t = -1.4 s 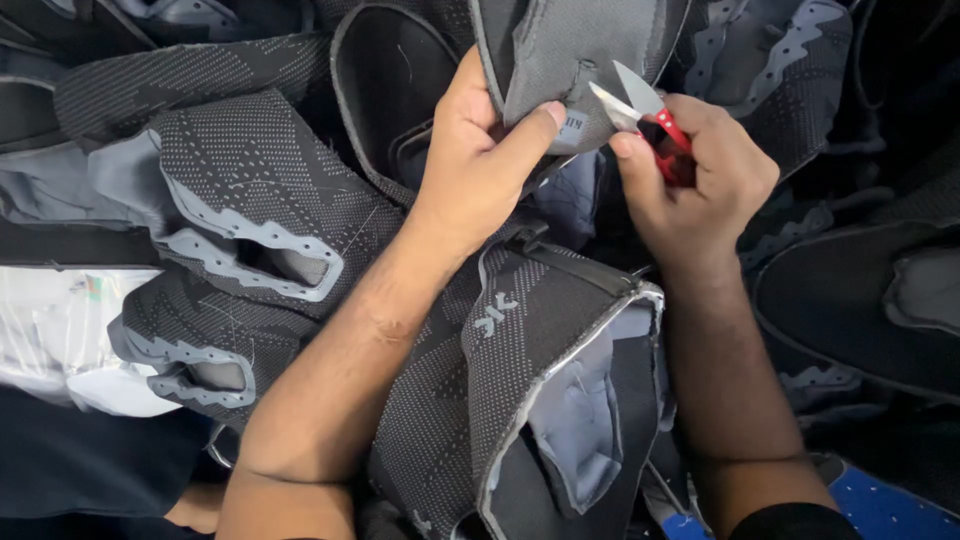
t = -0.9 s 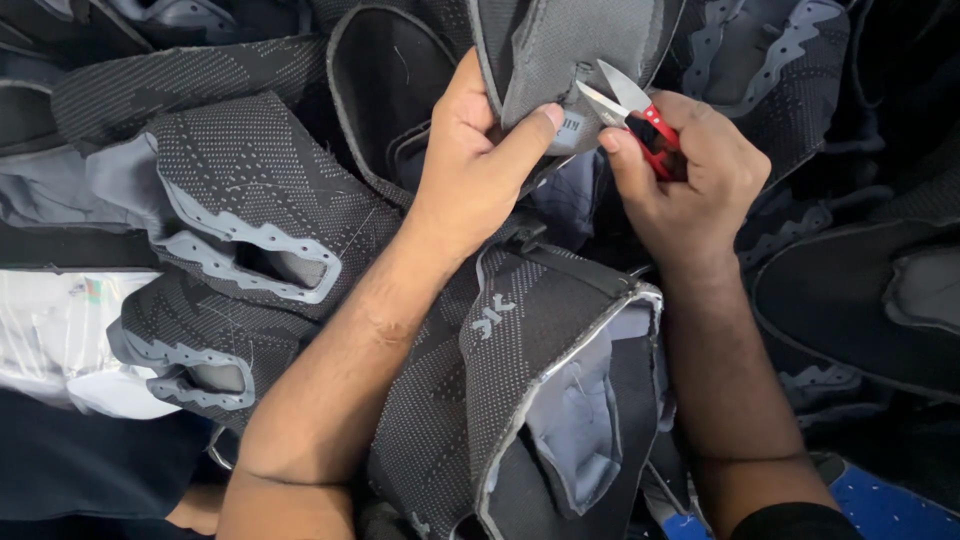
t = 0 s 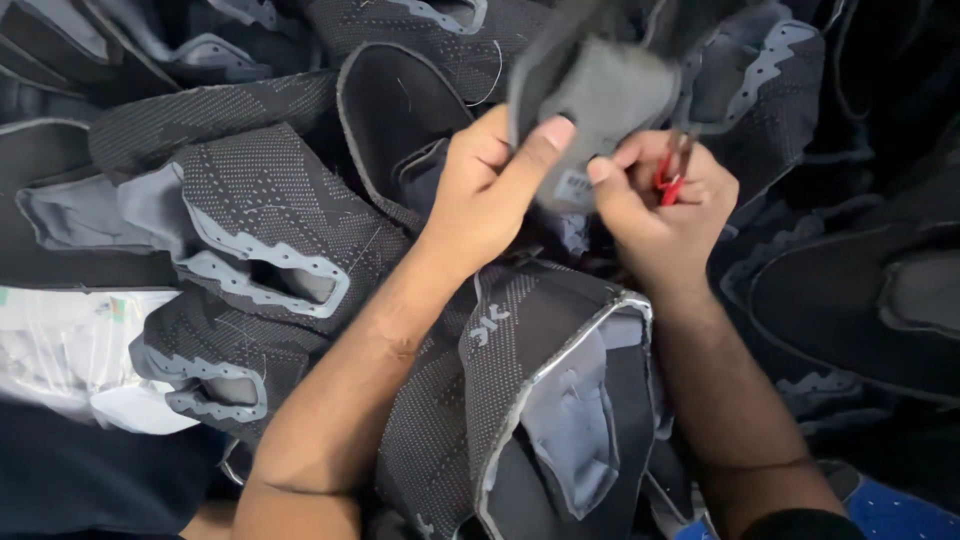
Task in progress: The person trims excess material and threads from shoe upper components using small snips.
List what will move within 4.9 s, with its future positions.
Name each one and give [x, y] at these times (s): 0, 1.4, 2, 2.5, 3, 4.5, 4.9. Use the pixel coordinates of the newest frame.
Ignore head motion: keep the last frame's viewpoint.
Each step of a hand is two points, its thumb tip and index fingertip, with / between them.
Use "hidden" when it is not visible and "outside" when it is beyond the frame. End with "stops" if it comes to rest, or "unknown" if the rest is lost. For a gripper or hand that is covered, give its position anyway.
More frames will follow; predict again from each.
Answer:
red-handled thread snips: [672, 165] [649, 131] [646, 137] [650, 149] [651, 147] [656, 155] [642, 144]
black knit shoe upper with grey trim: [600, 90] [564, 72] [563, 76] [586, 86] [584, 88] [587, 76] [600, 81]
left hand: [558, 136]/[572, 138] [550, 123]/[547, 86] [549, 128]/[550, 102] [556, 133]/[559, 91] [557, 133]/[552, 78] [550, 133]/[549, 123] [576, 155]/[573, 145]
right hand: [598, 167]/[621, 167] [614, 150]/[659, 126] [606, 157]/[659, 126] [615, 165]/[664, 168] [621, 157]/[660, 168] [616, 168]/[661, 175] [631, 160]/[648, 181]

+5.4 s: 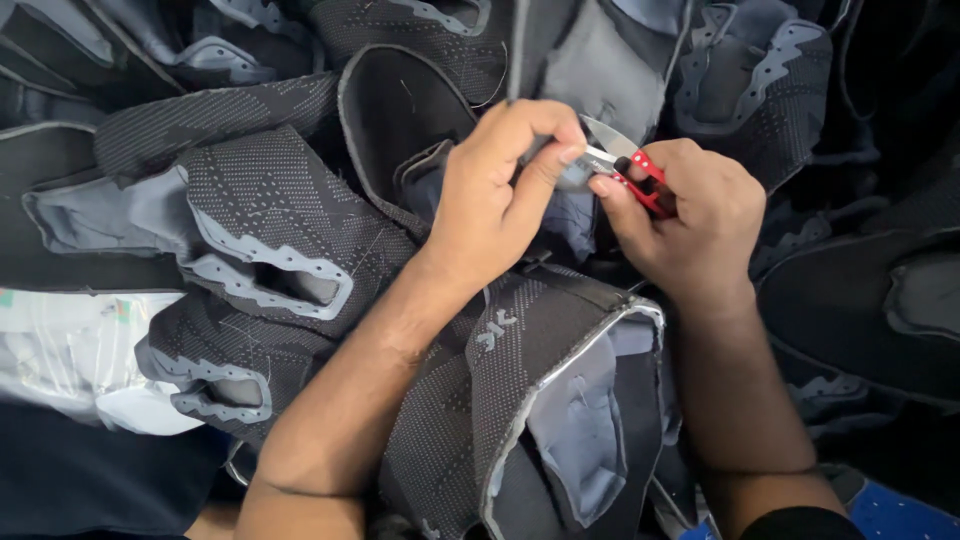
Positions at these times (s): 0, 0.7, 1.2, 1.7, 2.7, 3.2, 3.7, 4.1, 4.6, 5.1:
red-handled thread snips: [630, 165] [710, 175] [697, 210] [619, 202] [648, 178] [716, 156] [817, 124] [825, 114] [811, 110] [799, 171]
black knit shoe upper with grey trim: [600, 75] [613, 63] [510, 75] [523, 83] [521, 41] [592, 229] [637, 155] [663, 162] [667, 93] [659, 98]
left hand: [569, 142]/[567, 135] [547, 195]/[550, 100] [546, 169]/[519, 119] [535, 144]/[533, 119] [558, 155]/[554, 114] [521, 145]/[522, 112] [410, 79]/[517, 39] [497, 125]/[578, 102] [571, 204]/[584, 125] [552, 204]/[560, 149]
right hand: [592, 178]/[637, 170] [672, 143]/[690, 152] [635, 154]/[653, 141] [572, 178]/[587, 176] [597, 146]/[613, 147] [756, 128]/[707, 134] [751, 164]/[671, 138] [808, 127]/[738, 121] [812, 125]/[748, 70] [739, 186]/[785, 118]

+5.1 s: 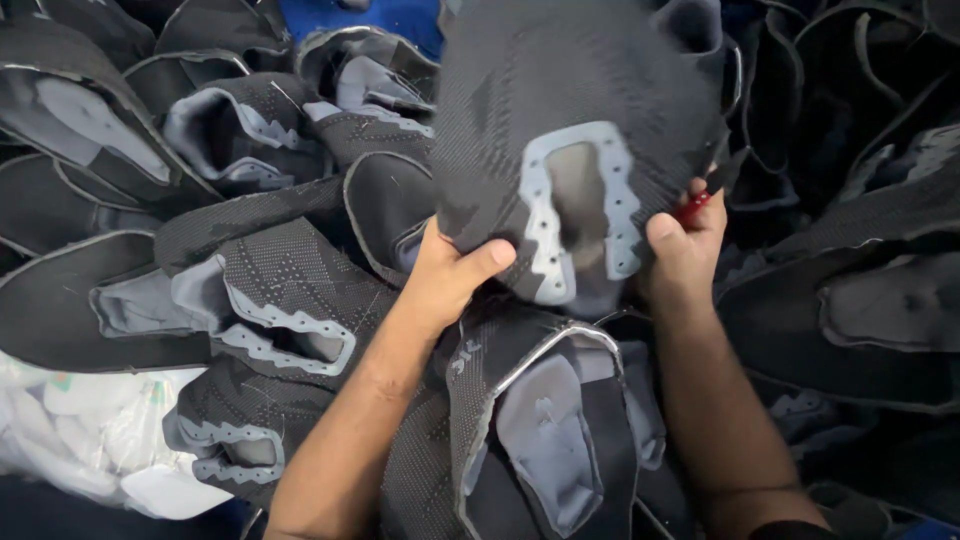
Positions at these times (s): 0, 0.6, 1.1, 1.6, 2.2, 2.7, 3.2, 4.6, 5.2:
red-handled thread snips: [702, 198] [697, 169] [707, 180] [689, 177] [668, 174] [610, 227] [592, 227] hidden hidden
black knit shoe upper with grey trim: [578, 158] [561, 169] [575, 164] [594, 174] [518, 139] [515, 134] [506, 139] [583, 319] [713, 308]
left hand: [507, 251]/[508, 207] [495, 222]/[501, 173] [522, 265]/[530, 227] [479, 228]/[526, 211] [393, 182]/[420, 128] [492, 187]/[478, 166] [478, 188]/[460, 157] [529, 350]/[554, 309] [388, 111]/[371, 58]
right hand: [657, 216]/[683, 159] [672, 186]/[660, 143] [686, 190]/[698, 147] [725, 197]/[681, 143] [613, 203]/[615, 174] [543, 223]/[559, 194] [537, 231]/[549, 213] [646, 169]/[621, 161] [619, 139]/[598, 143]

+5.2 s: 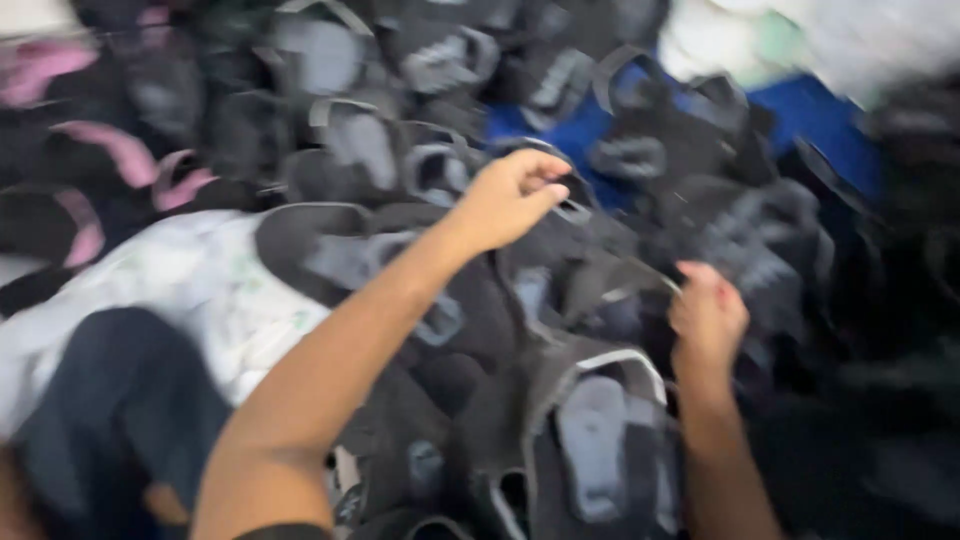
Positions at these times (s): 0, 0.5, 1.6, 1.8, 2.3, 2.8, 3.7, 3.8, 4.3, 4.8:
red-handled thread snips: hidden [711, 257] [824, 249] [820, 307] [815, 301] [576, 212] [473, 114] [462, 132] [508, 197] [572, 335]
black knit shoe upper with grey trim: [752, 391] [866, 408] stops
bunch of black knit shoe uppers: [528, 234] [528, 234] [350, 224] [476, 332] [504, 470] [463, 448] [503, 438] [499, 436] [490, 437] [471, 433]
black shoe upper with grey lining: hidden hidden hidden hidden [559, 235] [468, 229] [446, 256] [446, 256] [473, 248] [693, 348]
left hand: [562, 193]/[563, 168] [605, 251]/[576, 220] [525, 238]/[485, 180] [609, 446]/[552, 326] outside outside outside outside outside outside
right hand: [702, 270]/[686, 272] [694, 246]/[674, 252] [780, 235]/[767, 245] [791, 284]/[771, 296] [776, 259]/[762, 266] [560, 212]/[559, 232] [444, 139]/[462, 127] [435, 166]/[459, 148] [483, 214]/[509, 197] outside

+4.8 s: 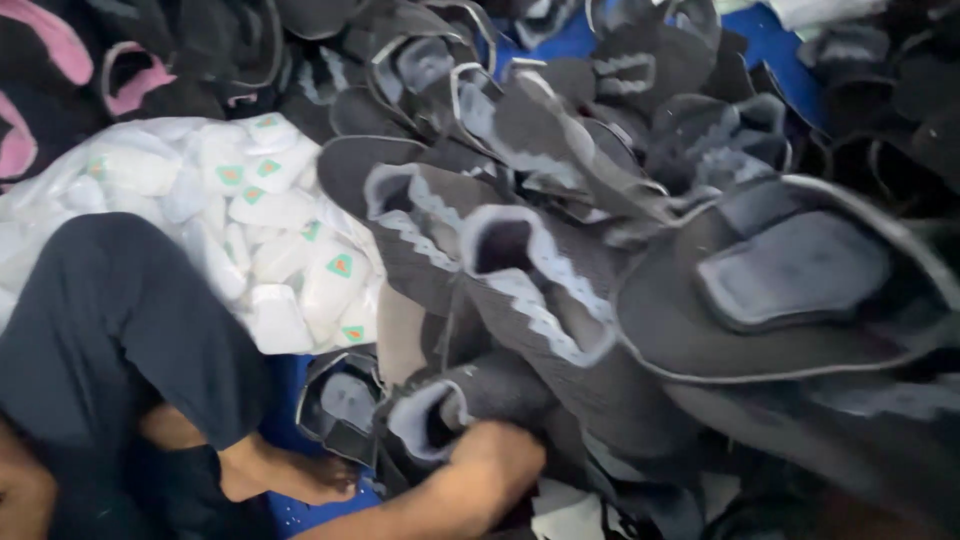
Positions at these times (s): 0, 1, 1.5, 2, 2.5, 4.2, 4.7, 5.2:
red-handled thread snips: [658, 269] outside outside [685, 203] [794, 312] hidden [707, 319] [675, 304]
bunch of black knit shoe uppers: [540, 360] [572, 375] stops
black shoe upper with grey lining: [780, 280] [726, 266] stops
black knit shoe upper with grey trim: hidden [616, 202] [602, 193] [590, 181] [713, 154] hidden [659, 183] [652, 174]
left hand: [517, 475]/[512, 473] [709, 283]/[657, 209] [685, 274]/[634, 205] [674, 267]/[635, 167] [728, 373]/[695, 214] [676, 217]/[670, 216] [645, 213]/[663, 240] [613, 208]/[638, 213]
right hand: [933, 428]/[947, 448] outside [944, 277]/[888, 251] [644, 212]/[662, 173] [727, 299]/[756, 302] unknown

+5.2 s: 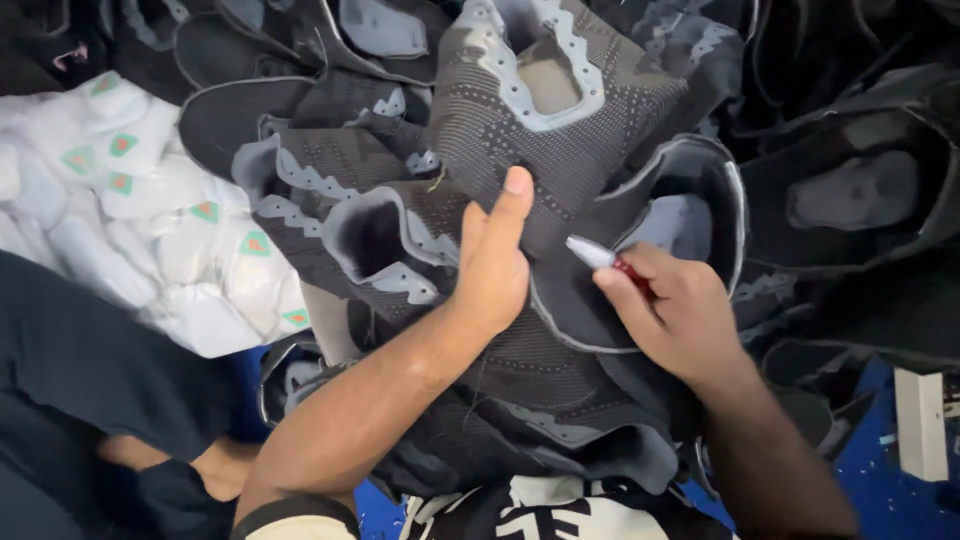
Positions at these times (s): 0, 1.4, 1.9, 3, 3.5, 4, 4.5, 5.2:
red-handled thread snips: [612, 266] [619, 275] [623, 262] hidden [702, 268] [720, 268] [682, 282] hidden
black knit shoe upper with grey trim: [547, 112] [532, 136] [566, 150] [629, 189] [613, 187] [603, 192] [635, 191] [598, 183]
left hand: [507, 172]/[544, 165] [518, 201]/[533, 193] [546, 260]/[563, 237] [566, 254]/[581, 227] [577, 269]/[594, 244] [573, 262]/[586, 233] [584, 273]/[595, 246] [558, 253]/[563, 219]
right hand: [605, 280]/[619, 274] [595, 283]/[620, 279] [595, 265]/[630, 281] [806, 252]/[798, 239] [675, 280]/[707, 271] [715, 281]/[714, 276] [699, 294]/[688, 305] [664, 334]/[696, 341]

